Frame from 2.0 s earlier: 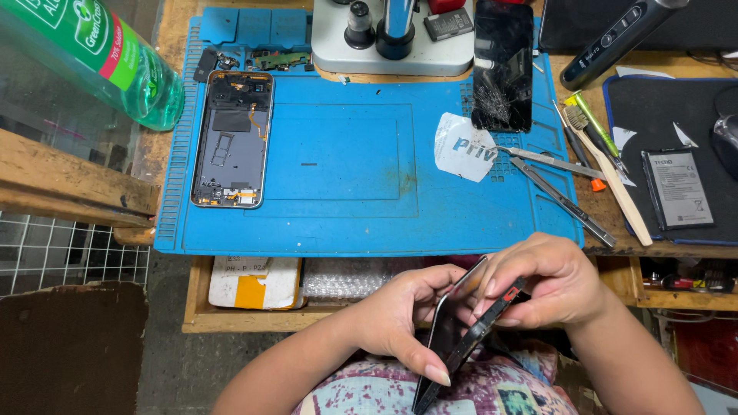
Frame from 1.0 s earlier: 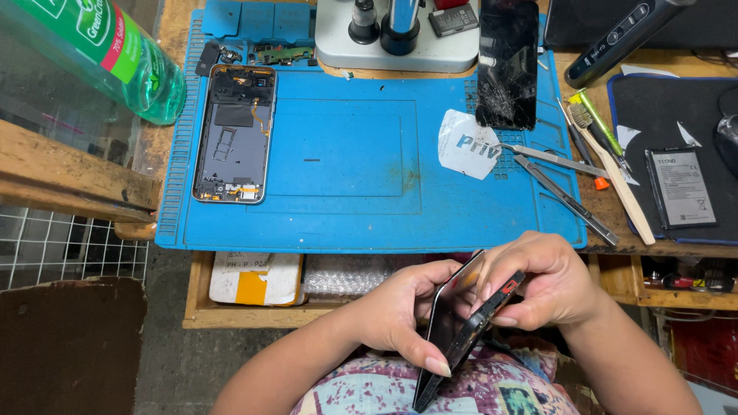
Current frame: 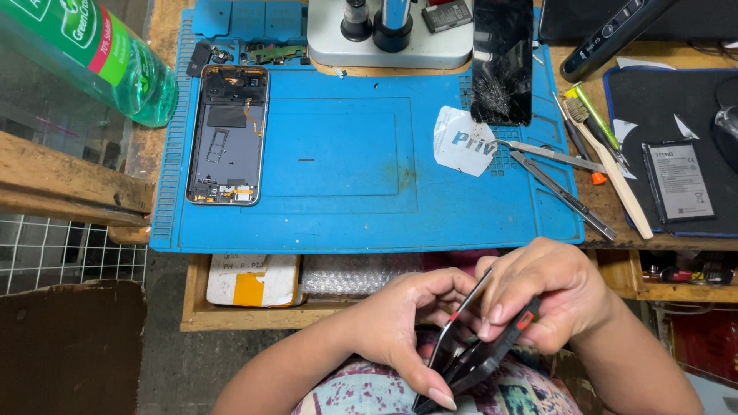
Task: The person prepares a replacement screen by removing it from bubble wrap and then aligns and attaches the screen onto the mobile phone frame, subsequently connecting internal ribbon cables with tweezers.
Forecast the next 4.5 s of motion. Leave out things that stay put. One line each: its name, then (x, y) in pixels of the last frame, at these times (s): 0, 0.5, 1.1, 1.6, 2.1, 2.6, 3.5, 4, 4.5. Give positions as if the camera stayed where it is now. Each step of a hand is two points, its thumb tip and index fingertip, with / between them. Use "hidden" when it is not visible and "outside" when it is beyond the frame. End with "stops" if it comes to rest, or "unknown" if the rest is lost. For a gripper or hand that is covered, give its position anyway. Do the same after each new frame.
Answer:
black phone frame with exposed circuit board: (489, 357) (505, 379) (499, 370) (498, 371) (503, 381) (506, 383) (498, 374) (489, 363) (453, 332)
black replacement screen with red tab: (455, 323) (473, 349) (471, 336) (469, 336) (469, 347) (472, 351) (464, 339) (454, 328) (412, 308)
left hand: (444, 405)/(481, 310) outside/(479, 326) outside/(481, 314) outside/(479, 314) outside/(480, 322) outside/(481, 328) outside/(476, 322) outside/(474, 315) (411, 361)/(472, 287)
right hand: (525, 347)/(505, 319) (552, 382)/(522, 350) (552, 375)/(515, 341) (552, 375)/(514, 344) (552, 387)/(513, 352) (563, 390)/(518, 356) (549, 386)/(509, 349) (523, 384)/(490, 317) (504, 273)/(492, 245)

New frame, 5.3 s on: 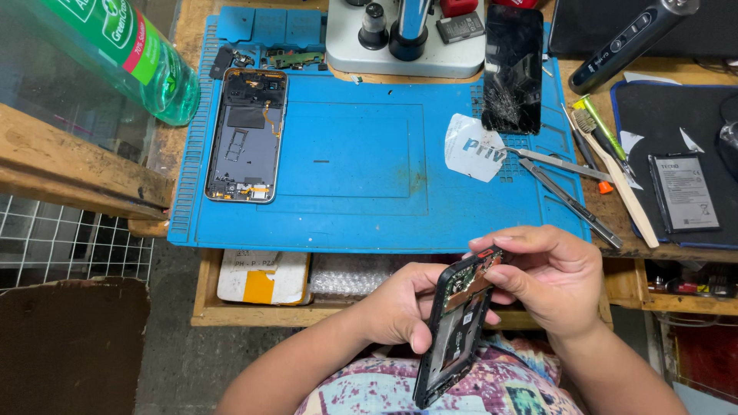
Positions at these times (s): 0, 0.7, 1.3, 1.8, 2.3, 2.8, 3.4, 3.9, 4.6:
black phone frame with exposed circuit board: (457, 326) (475, 253) (455, 218) (451, 215) (438, 204) (406, 188) (421, 184) (416, 192) (358, 169)
left hand: (417, 339)/(495, 277) (451, 293)/(462, 259) (435, 264)/(444, 231) (425, 272)/(429, 202) (416, 257)/(426, 187) (382, 223)/(425, 187) (394, 219)/(422, 206) (381, 220)/(419, 207) (381, 220)/(346, 159)
right hand: (495, 269)/(503, 246) (519, 195)/(524, 144) (476, 248)/(468, 217) (483, 237)/(473, 211) (470, 215)/(463, 190) (387, 221)/(425, 186) (388, 291)/(381, 261) (399, 308)/(390, 282) (580, 172)/(568, 157)

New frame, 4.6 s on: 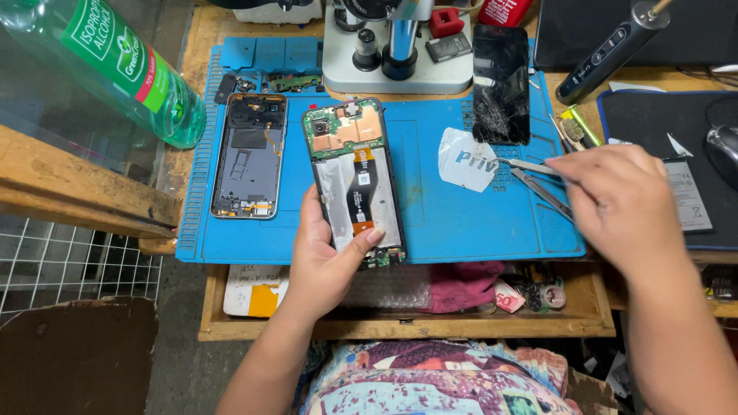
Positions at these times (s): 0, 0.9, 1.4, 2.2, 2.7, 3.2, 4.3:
black phone frame with exposed circuit board: (354, 184) (372, 169) (378, 170) (383, 171) (386, 173) (387, 173) (379, 171)
silver curved-tip tweezers: (548, 169) (638, 147) (477, 174) (470, 166) (473, 163) (474, 160) (465, 190)
left hand: (376, 232)/(342, 176) (390, 214)/(355, 159) (395, 215)/(355, 162) (384, 206)/(358, 163) (385, 207)/(358, 165) (385, 207)/(362, 165) (378, 201)/(360, 164)
right hand: (562, 179)/(550, 166) (611, 156)/(607, 145) (498, 169)/(505, 153) (482, 162)/(482, 154) (492, 159)/(496, 148) (490, 157)/(491, 144) (484, 192)/(495, 184)

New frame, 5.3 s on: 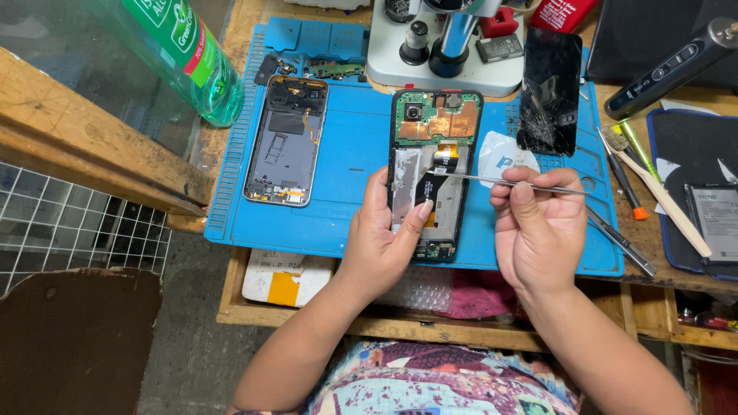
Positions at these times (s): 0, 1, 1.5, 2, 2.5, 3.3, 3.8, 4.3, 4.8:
black phone frame with exposed circuit board: (431, 175) (437, 190) (457, 192) (468, 200) (473, 201) (477, 200) (475, 203) (483, 211) (480, 212)
silver curved-tip tweezers: (514, 184) (514, 188) (545, 185) (557, 200) (558, 207) (565, 210) (567, 230) (578, 258) (575, 260)
left hand: (427, 205)/(411, 164) (435, 211)/(424, 193) (449, 212)/(440, 186) (461, 216)/(448, 190) (464, 215)/(455, 196) (470, 212)/(459, 198) (468, 224)/(450, 187) (473, 231)/(459, 200) (482, 228)/(454, 203)
right hand: (524, 191)/(542, 182) (454, 213)/(480, 142) (474, 210)/(491, 170) (487, 216)/(505, 192) (488, 215)/(508, 201) (493, 212)/(516, 205) (494, 218)/(566, 156) (509, 211)/(548, 156) (508, 206)/(546, 161)

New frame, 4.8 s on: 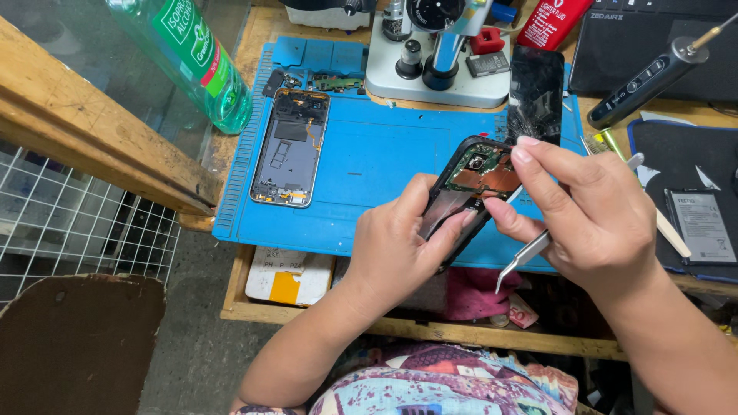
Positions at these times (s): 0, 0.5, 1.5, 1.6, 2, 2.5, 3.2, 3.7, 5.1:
black phone frame with exposed circuit board: (467, 199) (458, 197) (474, 205) (474, 205) (479, 204) (484, 204) (484, 205) (484, 208) (511, 231)
silver curved-tip tweezers: (549, 236) (564, 253) (577, 230) (577, 230) (575, 237) (576, 246) (586, 245) (595, 240) (656, 272)
left hand: (469, 215)/(445, 193) (464, 205)/(452, 174) (473, 217)/(466, 188) (474, 219)/(467, 190) (474, 211)/(468, 187) (479, 210)/(475, 191) (479, 211)/(478, 189) (481, 214)/(480, 193) (498, 252)/(496, 227)
right hand: (491, 193)/(520, 149) (514, 209)/(541, 182) (493, 216)/(506, 191) (495, 213)/(509, 194) (495, 210)/(517, 198) (498, 205)/(523, 195) (499, 209)/(540, 154) (509, 215)/(549, 150) (556, 232)/(577, 188)

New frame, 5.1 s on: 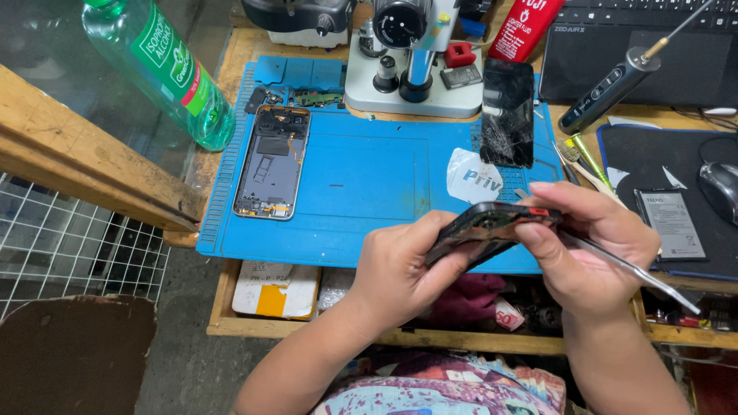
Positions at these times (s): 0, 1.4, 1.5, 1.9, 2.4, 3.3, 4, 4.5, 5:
black phone frame with exposed circuit board: (484, 231) (446, 216) (442, 214) (443, 209) (456, 212) (446, 214) (448, 212) stops
silver curved-tip tweezers: (617, 263) (652, 248) (647, 236) (594, 234) (565, 217) (611, 217) (603, 223) (551, 208) (544, 204)
left hand: (473, 251)/(470, 227) (456, 219)/(454, 193) (452, 217)/(451, 189) (454, 218)/(447, 195) (460, 225)/(453, 194) (456, 220)/(453, 191) (457, 221)/(455, 191) stops
right hand: (525, 229)/(543, 188) (632, 238)/(650, 207) (632, 244)/(648, 224) (618, 233)/(627, 232) (606, 211)/(597, 214) (590, 212)/(583, 195) (651, 226)/(618, 225) (601, 200)/(567, 202) (599, 194)/(566, 197)

